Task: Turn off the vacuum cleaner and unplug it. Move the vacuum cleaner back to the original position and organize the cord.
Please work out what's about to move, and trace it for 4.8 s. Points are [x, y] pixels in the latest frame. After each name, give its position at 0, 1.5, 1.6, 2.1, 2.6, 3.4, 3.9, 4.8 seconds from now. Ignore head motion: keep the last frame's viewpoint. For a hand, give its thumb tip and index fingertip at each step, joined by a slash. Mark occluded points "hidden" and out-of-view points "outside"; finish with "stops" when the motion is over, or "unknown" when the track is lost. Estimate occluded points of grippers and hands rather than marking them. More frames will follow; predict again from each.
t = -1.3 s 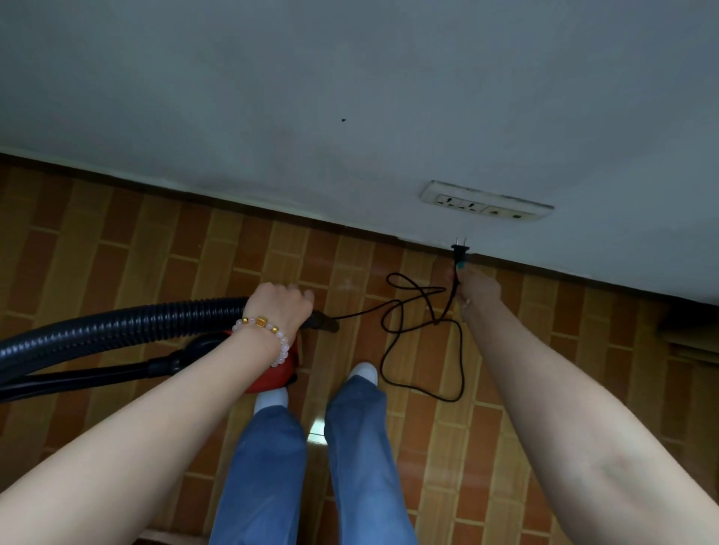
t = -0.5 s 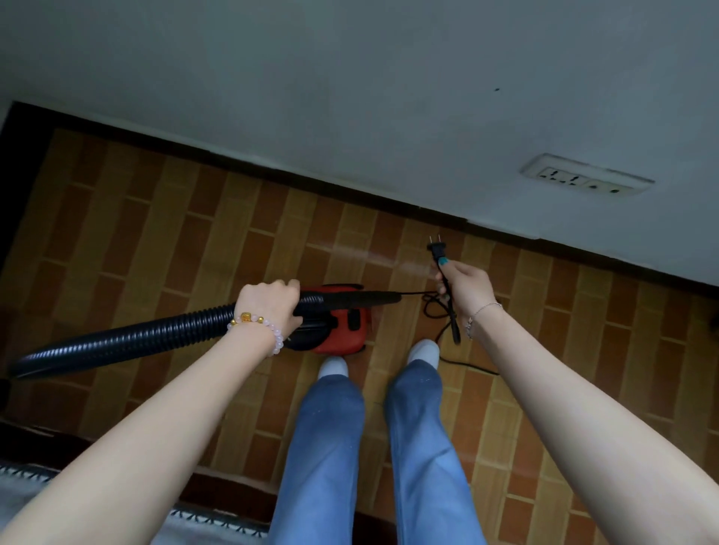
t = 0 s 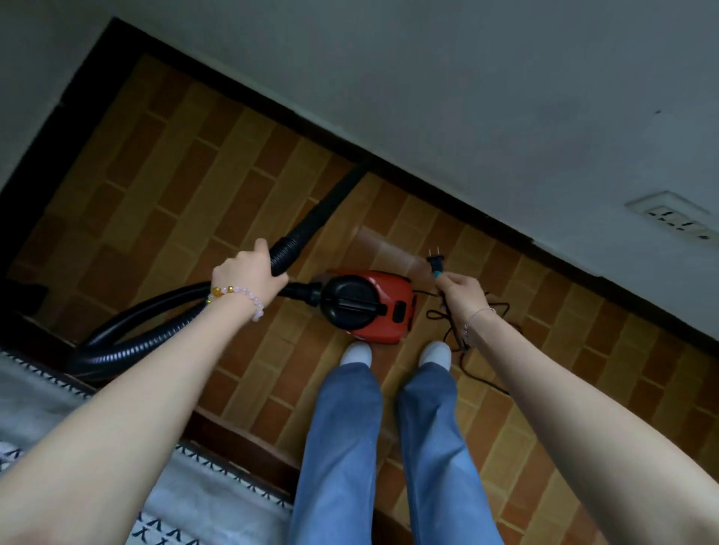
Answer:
red canister vacuum cleaner: [367, 306] [386, 307] [397, 311] [485, 348] [660, 507] outside outside outside
black vacuum hose with nozzle: [129, 352] [149, 375] [138, 382] outside hidden hidden hidden hidden
black power cord with plug: [458, 328] [442, 300] [447, 303] [618, 426] outside outside outside outside
left hand: [281, 271]/[261, 259] [286, 329]/[271, 319] [282, 334]/[267, 324] [306, 367]/[306, 334] outside/[688, 513] outside outside outside
right hand: [436, 274]/[426, 277] [357, 315]/[364, 306] [364, 312]/[375, 303] [469, 348]/[479, 342] outside outside outside outside

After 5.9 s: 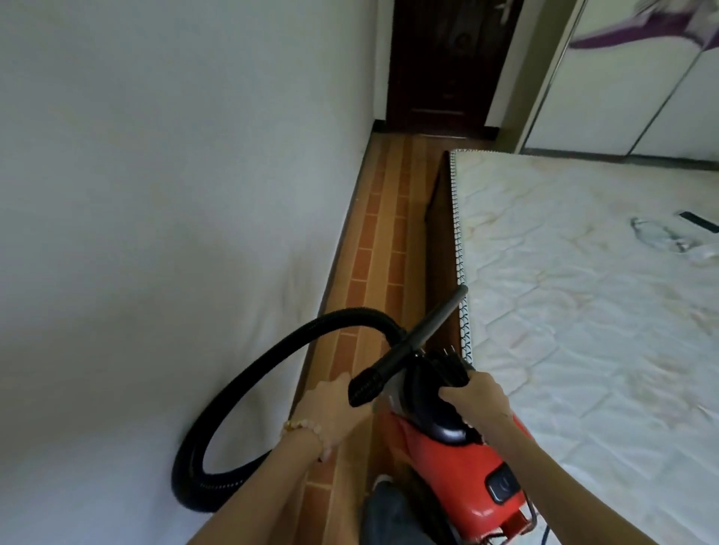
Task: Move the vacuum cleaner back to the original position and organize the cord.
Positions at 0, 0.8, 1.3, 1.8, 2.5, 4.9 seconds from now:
red canister vacuum cleaner: [458, 452] [452, 240] [435, 161] [429, 119] [438, 81] [419, 80]
black vacuum hose with nozzle: [193, 449] [320, 194] [336, 118] [350, 91] [378, 64] hidden
black power cord with plug: [539, 528] [474, 261] [453, 176] [444, 128] [450, 87] [439, 78]
left hand: [375, 394]/[355, 402] [404, 196]/[397, 206] [403, 127]/[395, 131] [403, 94]/[397, 100] [415, 65]/[412, 71] unknown
right hand: [440, 392]/[450, 388] [449, 224]/[452, 225] [437, 143]/[439, 148] [428, 106]/[431, 109] [438, 77]/[440, 79] [415, 85]/[417, 87]

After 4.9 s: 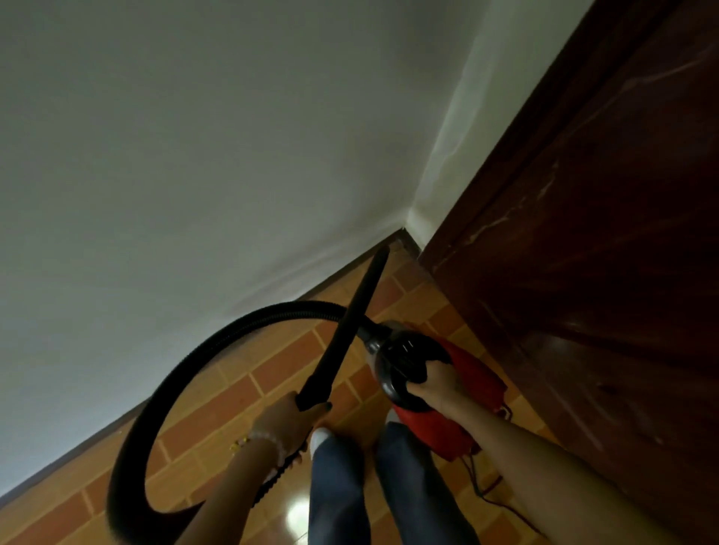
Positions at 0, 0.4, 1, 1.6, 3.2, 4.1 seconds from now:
red canister vacuum cleaner: [433, 388] [405, 367] [388, 357] [387, 359] [390, 352] [390, 352]
black vacuum hose with nozzle: hidden [172, 410] [207, 384] [220, 384] [141, 352] [210, 319]
black power cord with plug: [485, 491] [460, 462] [440, 463] [444, 474] hidden [454, 479]
right hand: [405, 382]/[414, 385] [386, 362]/[393, 364] [379, 352]/[384, 349] [384, 360]/[392, 354] [296, 314]/[292, 311] [329, 303]/[333, 286]

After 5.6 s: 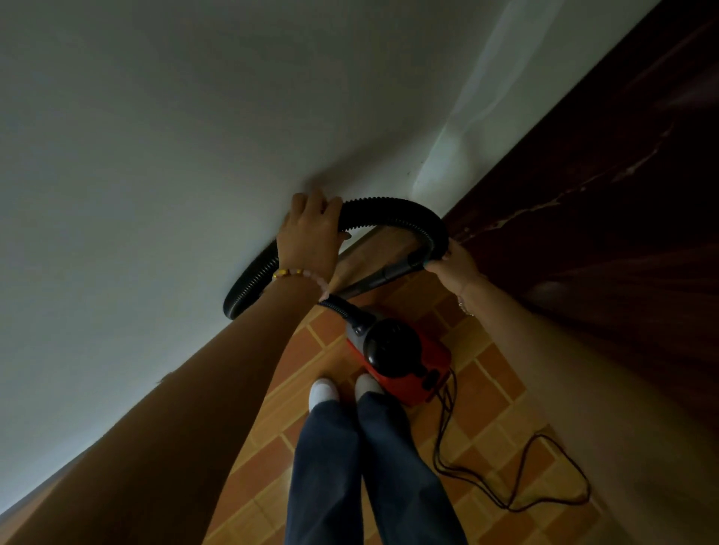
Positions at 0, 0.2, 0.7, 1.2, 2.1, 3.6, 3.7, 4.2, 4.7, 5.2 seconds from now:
red canister vacuum cleaner: [401, 354] [401, 354] [401, 354] [401, 354] [401, 354] [401, 354] [401, 354] [398, 355] [396, 351] [388, 334]
black vacuum hose with nozzle: [270, 261] [281, 262] [264, 290] [219, 350] [207, 390] [204, 404] [207, 400] [205, 387] [204, 384] [216, 389]
left hand: [345, 237]/[333, 207] [355, 252]/[345, 222] [351, 264]/[336, 228] [309, 352]/[303, 311] [294, 457]/[290, 414] [350, 465]/[347, 420] [371, 449]/[361, 408] [378, 406]/[366, 386] [380, 402]/[366, 375] [367, 377]/[358, 362]
right hand: [424, 266]/[426, 240] [437, 264]/[444, 231] [441, 277]/[442, 245] [413, 347]/[402, 308] [389, 426]/[388, 419] [414, 414]/[407, 404] [418, 403]/[417, 390] [396, 368]/[398, 348] [400, 360]/[409, 346] [385, 334]/[395, 328]

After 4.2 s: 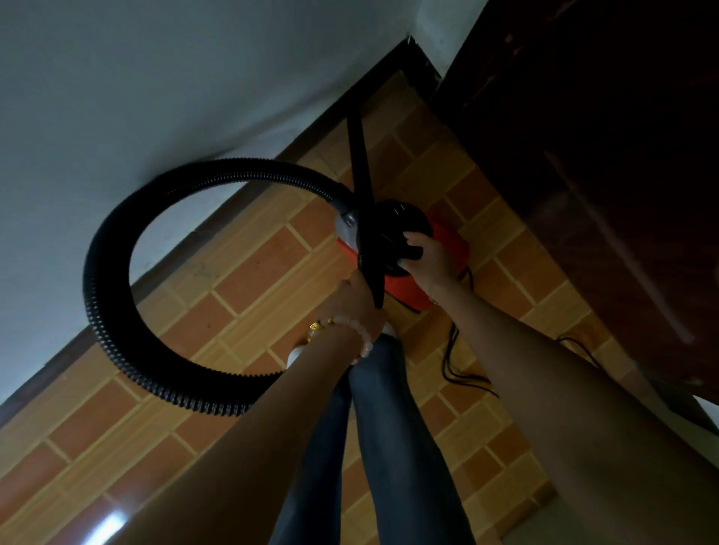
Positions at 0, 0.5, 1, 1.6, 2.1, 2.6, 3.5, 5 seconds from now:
red canister vacuum cleaner: [402, 247] [399, 246] [388, 227] [393, 233] [399, 250] stops
black vacuum hose with nozzle: [107, 281] [107, 255] [118, 256] [100, 255] [111, 330] hidden hidden hidden
black power cord with plug: [463, 376] [463, 376] [463, 376] [463, 376] [450, 363] [438, 343] [579, 462] hidden
left hand: [377, 304]/[360, 280] [379, 298]/[359, 266] [359, 263]/[346, 245] [377, 280]/[349, 243] [365, 325]/[363, 273] [400, 372]/[417, 331] unknown
right hand: [400, 259]/[403, 234] [406, 250]/[417, 233] [384, 216]/[398, 209] [397, 232]/[404, 211] [452, 299]/[461, 277] [423, 311]/[426, 296] unknown

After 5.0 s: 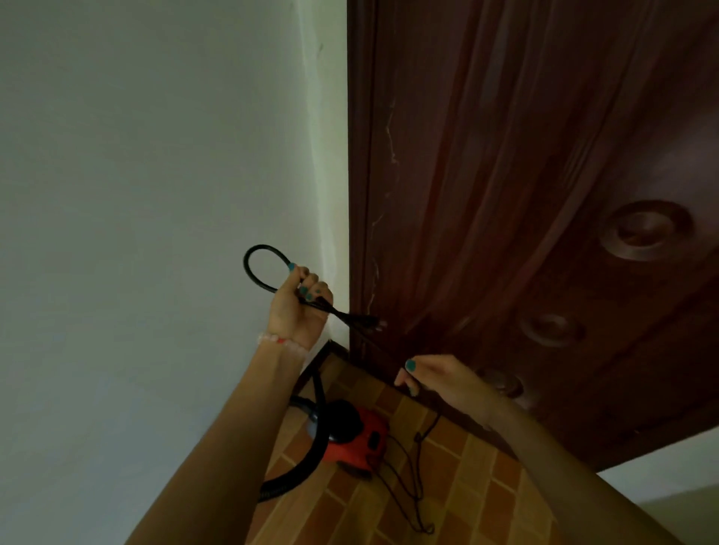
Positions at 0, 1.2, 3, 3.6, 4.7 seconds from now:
black power cord with plug: [343, 320] [329, 338] [366, 414] [335, 373] [319, 352]
left hand: [301, 265]/[302, 276] [345, 333]/[353, 320] [363, 411]/[360, 403] [353, 383]/[364, 373] [343, 343]/[348, 352]
right hand: [404, 362]/[400, 387] [415, 365]/[408, 370] [393, 389]/[411, 374] [413, 375]/[397, 370] [376, 454]/[368, 416]

